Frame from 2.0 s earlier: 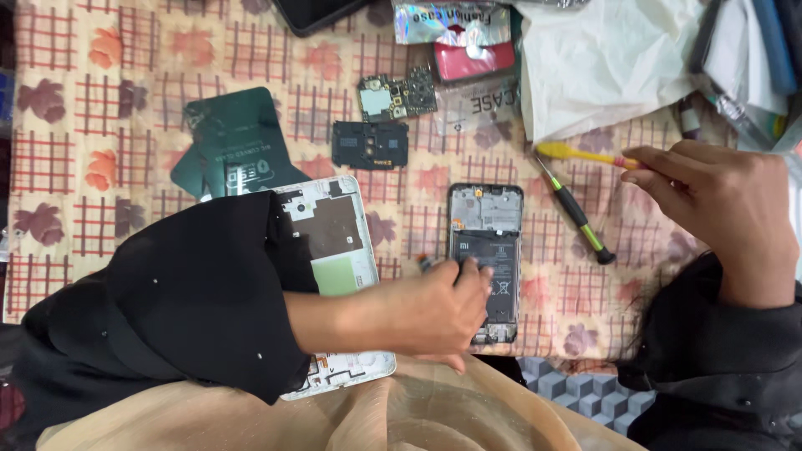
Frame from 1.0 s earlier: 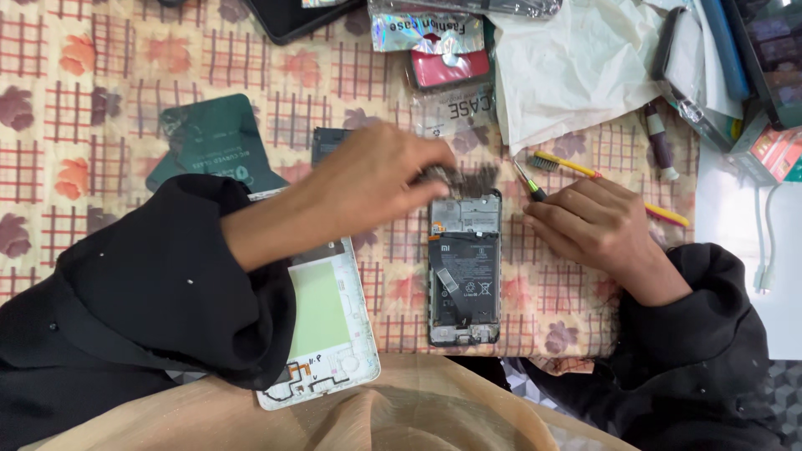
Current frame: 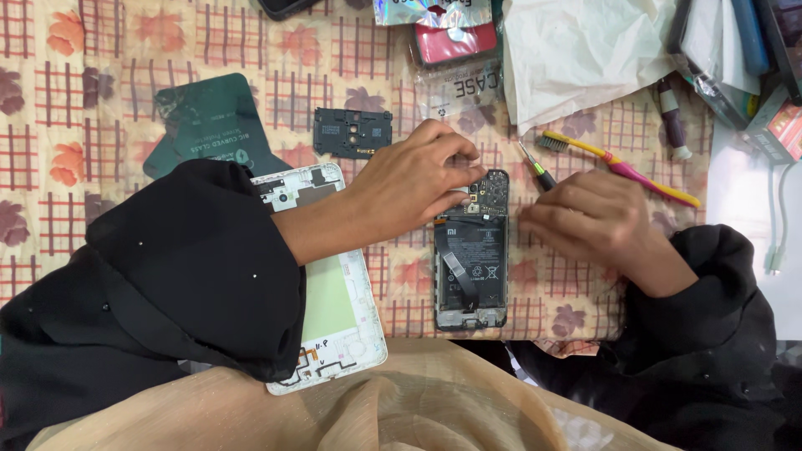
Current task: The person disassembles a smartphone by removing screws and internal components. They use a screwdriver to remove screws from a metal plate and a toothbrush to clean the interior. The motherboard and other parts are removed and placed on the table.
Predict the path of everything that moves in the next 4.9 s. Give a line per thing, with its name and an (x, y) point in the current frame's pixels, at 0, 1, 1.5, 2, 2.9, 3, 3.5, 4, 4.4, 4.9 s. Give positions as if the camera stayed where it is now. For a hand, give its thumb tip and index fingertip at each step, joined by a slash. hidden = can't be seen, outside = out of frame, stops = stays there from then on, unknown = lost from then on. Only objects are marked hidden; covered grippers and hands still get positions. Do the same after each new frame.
left hand: (461, 203)/(480, 174) (462, 199)/(480, 177) (459, 196)/(481, 176) (444, 225)/(481, 183) (445, 212)/(480, 183) (449, 209)/(480, 184) (450, 215)/(480, 179) (450, 214)/(451, 203) (443, 212)/(441, 204) (441, 209)/(451, 190)
right hand: (513, 219)/(523, 215) (498, 216)/(487, 206) (504, 221)/(493, 205) (510, 209)/(498, 207) (469, 268)/(460, 249) (462, 269)/(450, 251) (465, 238)/(464, 223) (469, 227)/(464, 220) (475, 224)/(464, 216) (473, 227)/(454, 212)

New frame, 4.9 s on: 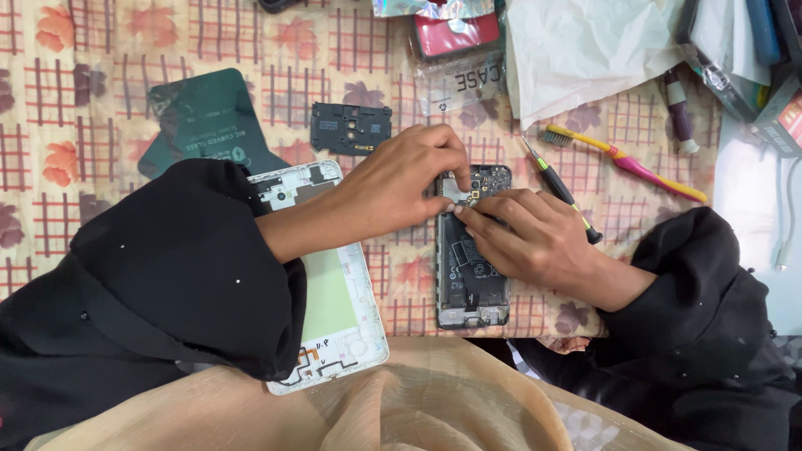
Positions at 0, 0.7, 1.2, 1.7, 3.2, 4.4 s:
phone motherboard: (475, 187) (472, 185) (474, 198) (471, 193) (491, 214) hidden
black motherboard cover plate: (351, 129) (351, 129) (351, 129) (351, 129) (487, 202) (489, 198)
black and green screwdriver: (560, 190) (560, 190) (563, 201) (560, 198) (548, 184) (613, 174)
left hand: (446, 207)/(457, 188) (444, 209)/(456, 171) (444, 215)/(462, 175) (443, 213)/(458, 164) (479, 222)/(470, 194) (479, 225)/(483, 176)
right hand: (479, 225)/(460, 210) (489, 231)/(462, 211) (555, 172)/(540, 160) (549, 168)/(535, 161) (555, 181)/(533, 178) (569, 191)/(682, 135)

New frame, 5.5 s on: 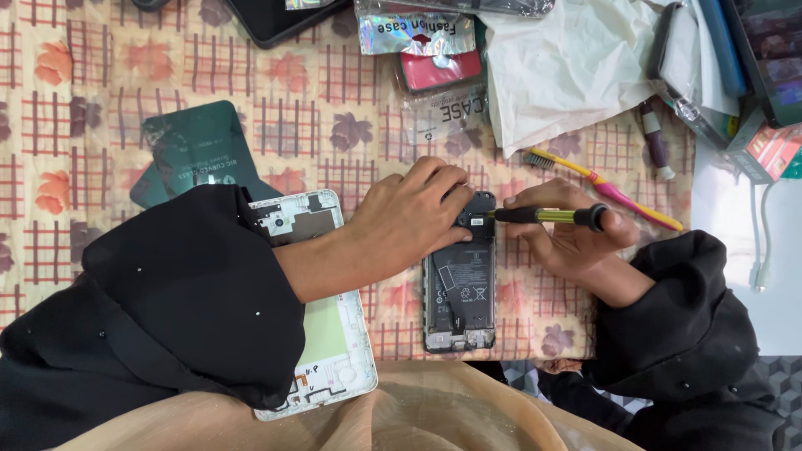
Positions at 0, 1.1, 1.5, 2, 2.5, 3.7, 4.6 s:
black and green screwdriver: (541, 215) (527, 223) (516, 229) (526, 215) (523, 215) (535, 203) (535, 199)
left hand: (462, 242)/(460, 194) (460, 243)/(460, 193) (460, 242)/(456, 196) (519, 401)/(559, 376) (504, 390)/(540, 386) (412, 330)/(475, 282) (412, 303)/(398, 250)
right hand: (517, 221)/(575, 215) (506, 228)/(564, 216) (488, 248)/(550, 230) (509, 234)/(558, 211) (512, 242)/(552, 213) (517, 228)/(566, 206) (524, 205)/(581, 187)

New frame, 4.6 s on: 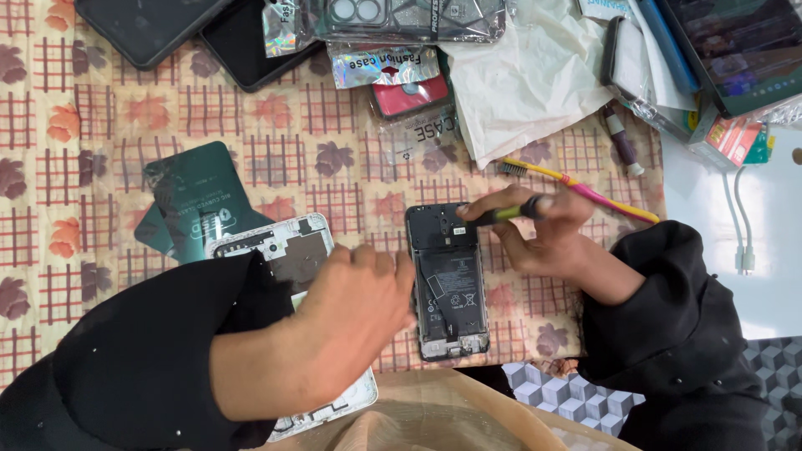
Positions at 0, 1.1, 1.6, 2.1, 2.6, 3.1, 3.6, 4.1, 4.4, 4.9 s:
black and green screwdriver: (501, 214) (502, 191) (502, 219) (494, 212) (503, 219) (485, 229) (486, 213) (496, 211) (491, 234) (480, 284)
left hand: (398, 321)/(382, 272) (426, 253)/(421, 208) (430, 251)/(418, 211) (432, 260)/(423, 208) (434, 253)/(421, 200) (435, 251)/(425, 199) (437, 254)/(425, 204) (435, 254)/(419, 215) (435, 257)/(418, 222) (431, 257)/(421, 227)
right hand: (496, 221)/(535, 199) (502, 208)/(533, 180) (475, 220)/(483, 203) (482, 226)/(519, 196) (473, 224)/(497, 196) (456, 239)/(493, 232) (469, 238)/(516, 209) (479, 231)/(518, 203) (483, 228)/(489, 223) (475, 321)/(463, 283)

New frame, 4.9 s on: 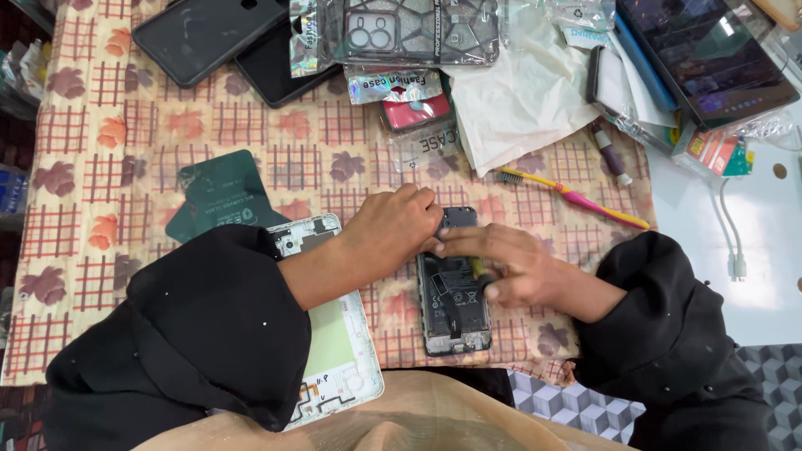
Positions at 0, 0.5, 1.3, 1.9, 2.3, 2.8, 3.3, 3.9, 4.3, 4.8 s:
black and green screwdriver: (476, 267) (497, 222) (509, 207) (505, 228) (511, 202) (517, 201) (496, 208) (494, 202) (498, 211) (502, 203)
left hand: (434, 251)/(425, 224) (444, 253)/(432, 220) (445, 252)/(442, 205) (442, 250)/(442, 205) (431, 246)/(435, 207) (427, 239)/(422, 210) (422, 238)/(425, 206) (420, 239)/(423, 207) (426, 239)/(427, 200) (421, 245)/(422, 207)
right hand: (472, 300)/(461, 266) (528, 215)/(475, 214) (499, 212)/(541, 200) (491, 234)/(531, 227) (483, 223)/(546, 194) (484, 213)/(548, 190) (477, 221)/(523, 197) (476, 228)/(530, 198) (472, 214)/(524, 202) (494, 208)/(529, 190)

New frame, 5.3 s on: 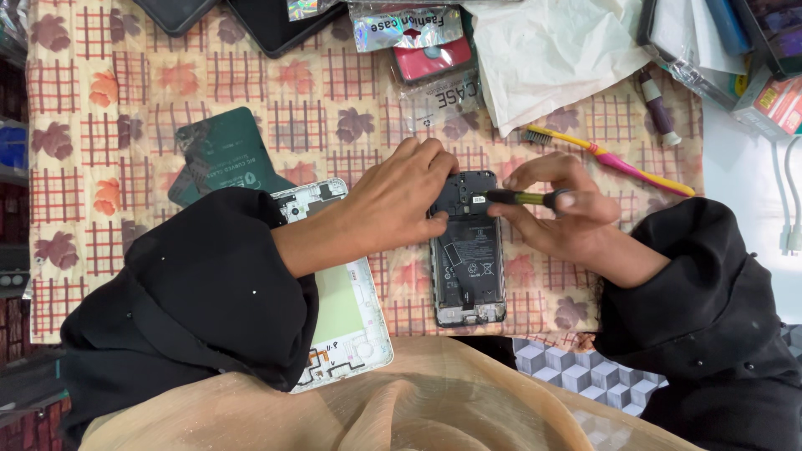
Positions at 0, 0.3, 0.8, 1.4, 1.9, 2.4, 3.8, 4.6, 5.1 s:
black and green screwdriver: (521, 198) (522, 192) (517, 191) (514, 192) (527, 192) (515, 176) (519, 184) (553, 147) (544, 133)
left hand: (438, 221)/(444, 169) (439, 225)/(444, 175) (429, 207)/(427, 177) (439, 227)/(440, 172) (438, 224)/(437, 173) (442, 224)/(441, 172) (444, 221)/(458, 168) (444, 218)/(444, 177) (446, 224)/(450, 168)
right hand: (496, 205)/(557, 190) (494, 230)/(560, 193) (504, 198)/(561, 181) (489, 197)/(555, 183) (510, 201)/(546, 174) (495, 209)/(547, 165) (501, 193)/(532, 165) (515, 160)/(598, 105) (510, 153)/(587, 99)

